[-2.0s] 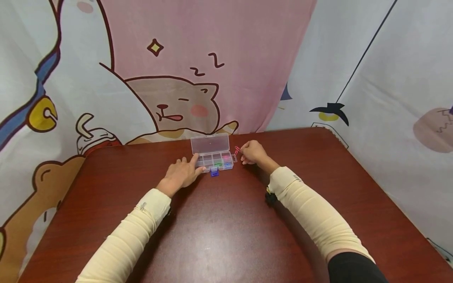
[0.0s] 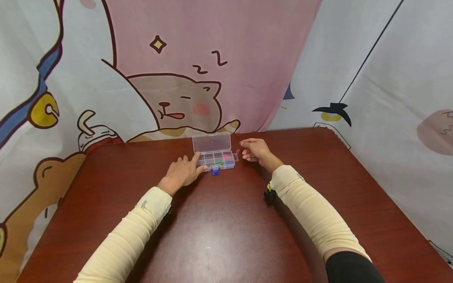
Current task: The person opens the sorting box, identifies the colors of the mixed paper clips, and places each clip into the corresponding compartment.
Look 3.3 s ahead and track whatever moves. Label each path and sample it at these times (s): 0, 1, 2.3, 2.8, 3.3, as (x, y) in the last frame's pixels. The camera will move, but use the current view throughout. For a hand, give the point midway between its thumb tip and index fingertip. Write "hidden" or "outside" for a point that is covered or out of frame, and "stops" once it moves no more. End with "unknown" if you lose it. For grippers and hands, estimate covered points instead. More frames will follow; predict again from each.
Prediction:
right hand: (246, 143) (241, 152) (244, 156) (244, 156) unknown

